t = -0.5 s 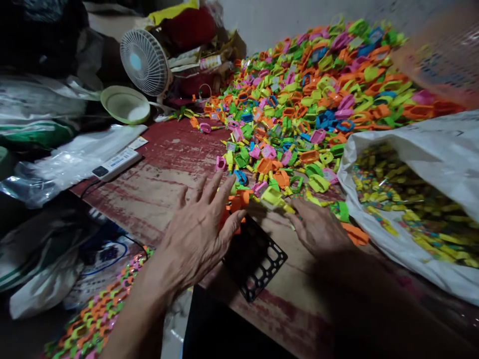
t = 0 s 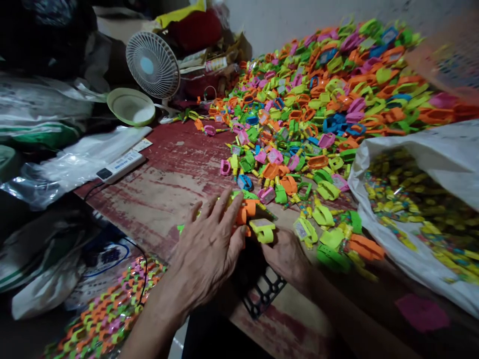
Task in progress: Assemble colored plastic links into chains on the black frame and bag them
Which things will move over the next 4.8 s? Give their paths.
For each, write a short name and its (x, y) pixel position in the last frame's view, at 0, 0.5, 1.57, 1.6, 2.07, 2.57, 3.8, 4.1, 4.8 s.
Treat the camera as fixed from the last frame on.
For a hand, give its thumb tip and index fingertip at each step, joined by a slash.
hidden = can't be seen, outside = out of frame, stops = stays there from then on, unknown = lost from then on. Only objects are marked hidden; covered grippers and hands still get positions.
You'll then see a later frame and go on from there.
yellow plastic link: (264, 233) hidden (251, 216) stops
green plastic link: (281, 194) (281, 194) (281, 194) (281, 194) (274, 210) (263, 219) (262, 203) stops
orange plastic link: hidden hidden hidden hidden (294, 186) (294, 186) (294, 186) (284, 201) (243, 261)
left hand: (239, 226)/(241, 197) (259, 223)/(246, 187) (256, 225)/(244, 196) (255, 225)/(244, 196) (252, 224)/(247, 192) (252, 228)/(252, 199) (214, 262)/(212, 263) (222, 249)/(228, 244) (228, 247)/(234, 246)

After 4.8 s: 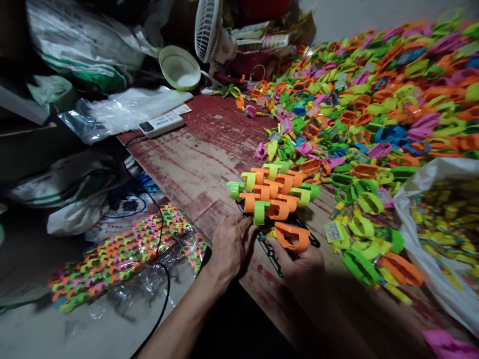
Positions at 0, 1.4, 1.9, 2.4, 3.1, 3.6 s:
orange plastic link: hidden (310, 185) (310, 185) (310, 185) (291, 228) (297, 230)
left hand: (256, 224)/(260, 226) (272, 220)/(293, 204) (271, 218)/(290, 204) (269, 220)/(286, 204) (275, 220)/(287, 205) (279, 224)/(288, 204)

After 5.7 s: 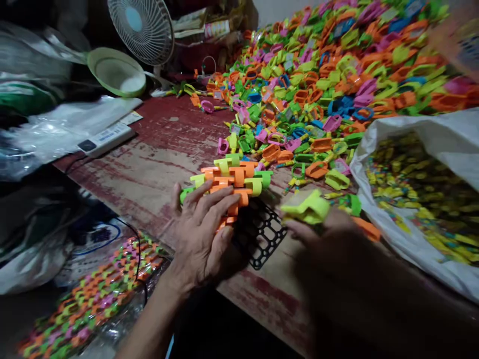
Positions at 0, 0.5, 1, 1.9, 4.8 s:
yellow plastic link: (308, 208) (262, 223) (255, 220) (240, 212) hidden
left hand: (226, 222)/(240, 199) (225, 221)/(239, 197) (258, 217)/(247, 183) (242, 207)/(247, 188) (262, 197)/(259, 163)
right hand: (291, 216)/(286, 212) (249, 226)/(245, 218) unknown

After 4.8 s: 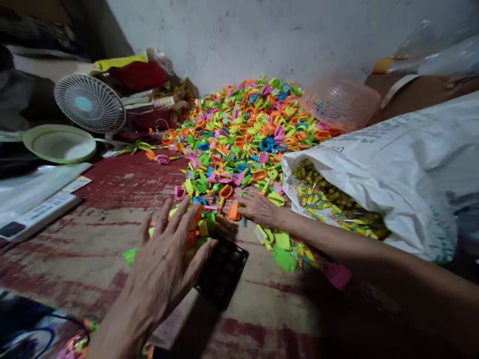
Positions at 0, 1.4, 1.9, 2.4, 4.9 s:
green plastic link: hidden hidden (201, 238) (206, 223) (180, 240)
left hand: (204, 240)/(200, 210) (189, 240)/(191, 215) (190, 243)/(189, 215) (198, 228)/(208, 218) (183, 292)/(175, 297)

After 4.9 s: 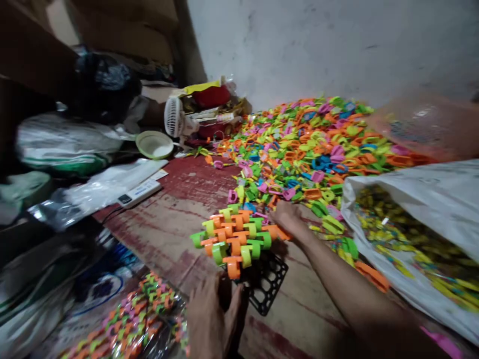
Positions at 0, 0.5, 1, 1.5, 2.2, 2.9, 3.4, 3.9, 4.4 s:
orange plastic link: hidden (280, 251) (268, 264) (247, 263) (239, 265) (241, 264) (230, 268) stops
orange plastic link: (281, 232) (281, 232) (281, 232) (281, 232) (281, 232) (281, 232) (281, 232) (281, 232) (299, 275)
green plastic link: hidden hidden hidden hidden hidden hidden hidden (267, 201) (276, 243)
left hand: (234, 288)/(225, 290) (232, 266)/(234, 265) (231, 262)/(237, 261) (231, 267)/(236, 262) (208, 247)/(209, 233) (221, 274)/(216, 263) (239, 276)/(232, 271) (232, 281)/(235, 269) (235, 273)/(235, 274)
right hand: (264, 215)/(270, 213) (271, 263)/(275, 273) (250, 269)/(251, 263) (243, 273)/(241, 269) (243, 272)/(236, 269) (244, 271)/(233, 269) (274, 218)/(268, 224) (272, 214)/(267, 217) (296, 252)/(288, 248)

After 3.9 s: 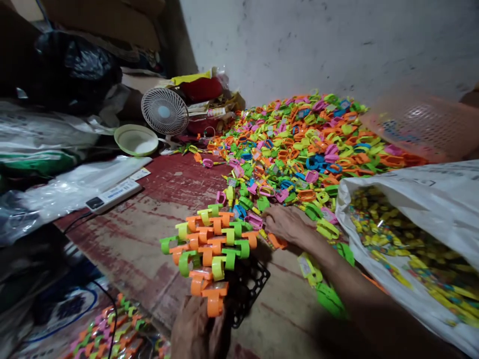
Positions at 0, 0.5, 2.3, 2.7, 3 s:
black perforated frame: (243, 286) (243, 286) (248, 273) (239, 281) (230, 288)
yellow plastic link: (218, 267) (218, 267) (218, 258) (207, 267) (196, 276)
green plastic link: (230, 258) (230, 258) (229, 249) (219, 256) (209, 264)
orange plastic link: (214, 300) (214, 300) (221, 289) (208, 301) (195, 313)
orange plastic link: (276, 240) (296, 292) hidden hidden hidden
green plastic link: (263, 204) (271, 254) (232, 269) (224, 279) (217, 287)
pink plastic link: (254, 220) (254, 220) (254, 220) (254, 220) (261, 231)
left hand: (220, 300)/(225, 284) (224, 292)/(225, 292) (230, 287)/(230, 286) unknown
right hand: (268, 219)/(262, 222) (294, 265)/(285, 260) (273, 254)/(261, 245) (269, 234)/(269, 237) (273, 242)/(267, 241)

